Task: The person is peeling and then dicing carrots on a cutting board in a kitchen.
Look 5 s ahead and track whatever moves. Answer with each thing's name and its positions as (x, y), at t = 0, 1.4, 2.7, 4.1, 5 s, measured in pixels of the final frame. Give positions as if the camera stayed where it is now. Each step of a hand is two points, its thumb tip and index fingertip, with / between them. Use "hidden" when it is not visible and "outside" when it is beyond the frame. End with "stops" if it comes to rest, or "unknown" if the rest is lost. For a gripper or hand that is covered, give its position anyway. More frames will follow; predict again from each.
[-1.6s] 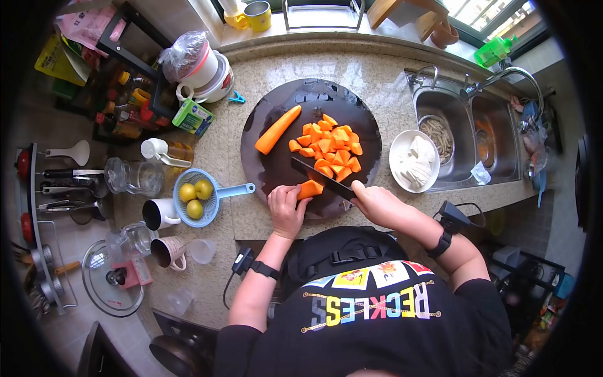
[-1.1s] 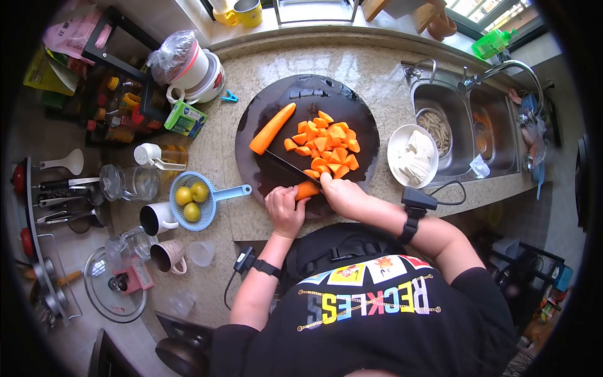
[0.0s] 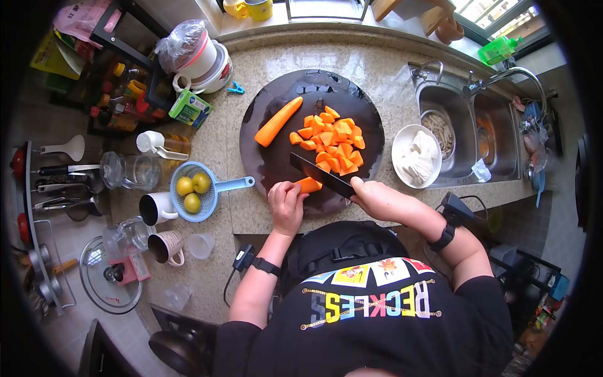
black kitchen knife: (324, 176) (323, 173) (313, 155) (309, 157) (293, 168)
right hand: (353, 197)/(360, 189) (348, 194)/(356, 186) (336, 177)/(344, 170) (334, 180)/(342, 171) (328, 188)/(327, 180)

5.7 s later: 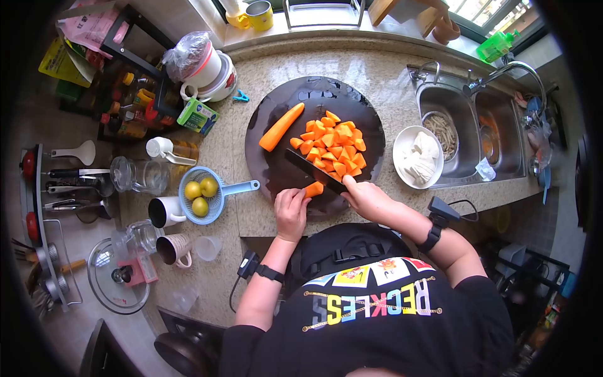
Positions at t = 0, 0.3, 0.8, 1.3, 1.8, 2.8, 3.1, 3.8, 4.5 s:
black kitchen knife: (318, 172) (325, 184) (302, 171) (311, 164) (318, 185) (318, 172) (322, 186) (307, 167) (319, 177)
right hand: (344, 193)/(352, 186) (353, 202)/(359, 194) (326, 187)/(333, 179) (337, 185)/(344, 176) (357, 204)/(357, 196) (345, 193)/(351, 185) (352, 203)/(358, 195) (332, 187)/(339, 179) (346, 196)/(353, 188)

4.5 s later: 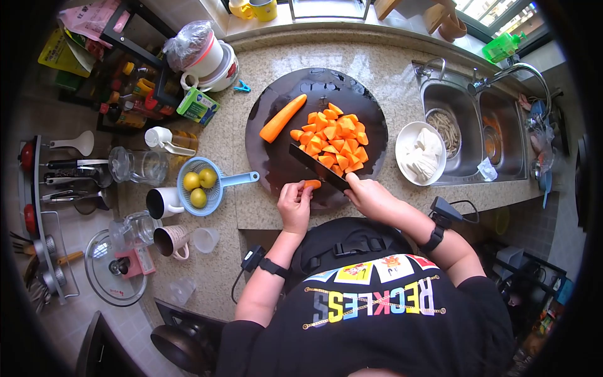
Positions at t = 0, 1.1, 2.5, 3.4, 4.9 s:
black kitchen knife: (320, 170) (310, 151) (325, 190) (321, 154) (327, 165)
short peeled carrot: (312, 185) (312, 173) (325, 184) hidden hidden
long peeled carrot: (283, 119) (283, 119) (286, 114) (309, 182) (307, 186)
left hand: (308, 185)/(305, 182) (314, 168)/(307, 166) (287, 124)/(277, 109) (302, 193)/(299, 175) (306, 193)/(298, 180)
right hand: (347, 190)/(354, 182) (335, 177)/(343, 168) (360, 197)/(364, 191) (352, 166)/(357, 158) (354, 184)/(361, 176)

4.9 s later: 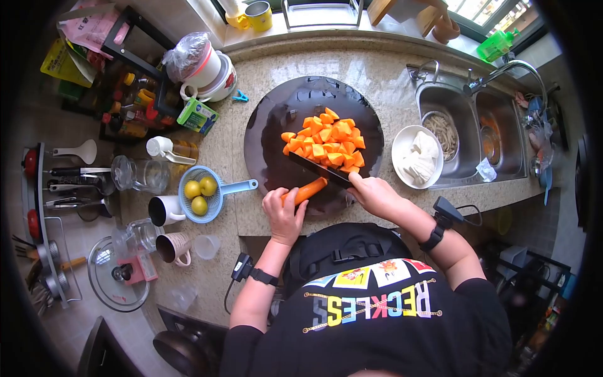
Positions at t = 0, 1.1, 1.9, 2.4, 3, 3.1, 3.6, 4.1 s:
black kitchen knife: (323, 172) (312, 161) (307, 177) (311, 165) (319, 177) (318, 178) (304, 164) (316, 178)
right hand: (350, 189)/(357, 181) (337, 179)/(345, 172) (346, 192)/(345, 184) (338, 183)/(345, 176) (354, 191)/(357, 185) (354, 190)/(354, 184) (330, 182)/(336, 175) (347, 193)/(354, 185)

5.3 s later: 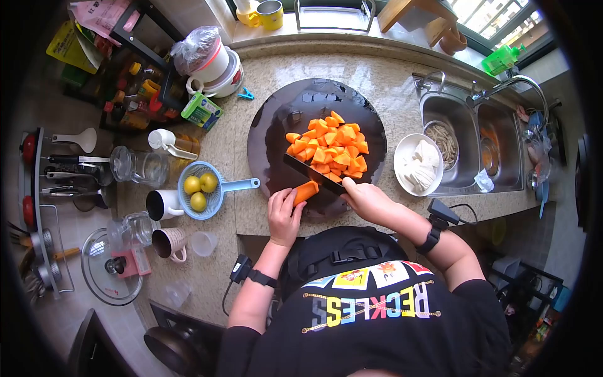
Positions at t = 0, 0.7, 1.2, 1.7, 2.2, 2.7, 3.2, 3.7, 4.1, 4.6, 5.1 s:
black kitchen knife: (316, 175) (292, 178) (314, 173) (315, 185) (298, 169) (314, 175) (309, 182) (302, 169) (311, 178) (312, 187) (297, 173)
right hand: (343, 195)/(352, 187) (326, 194)/(325, 186) (340, 194)/(348, 186) (347, 202)/(352, 195) (327, 190)/(332, 181) (340, 194)/(348, 187) (344, 200)/(346, 193) (327, 189)/(334, 181) (339, 199)/(346, 191) (343, 206)/(348, 198) (325, 193)/(329, 184)

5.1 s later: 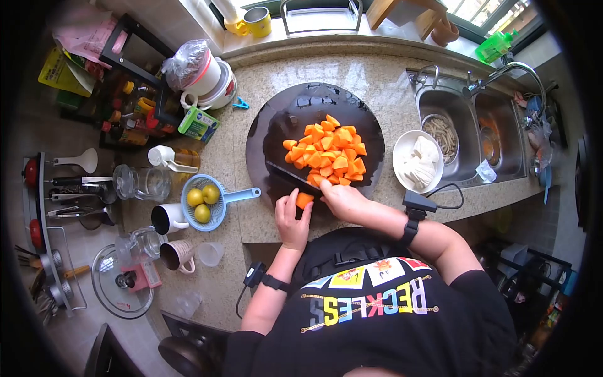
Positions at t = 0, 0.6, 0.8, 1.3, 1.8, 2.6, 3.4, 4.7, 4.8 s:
black kitchen knife: (296, 180) (309, 179) (316, 184) (321, 189) (300, 183) (309, 176) (317, 190) stops
left hand: (309, 201)/(297, 189) (311, 202)/(304, 193) (313, 202)/(307, 191) (312, 202)/(305, 198) (313, 203)/(306, 199) (302, 192)/(295, 197) (308, 199)/(304, 198) stops
right hand: (325, 197)/(328, 188) (337, 199)/(344, 191) (343, 204)/(351, 195) (347, 209)/(354, 200) (326, 205)/(333, 199) (334, 195)/(340, 186) (342, 208)/(350, 200) stops

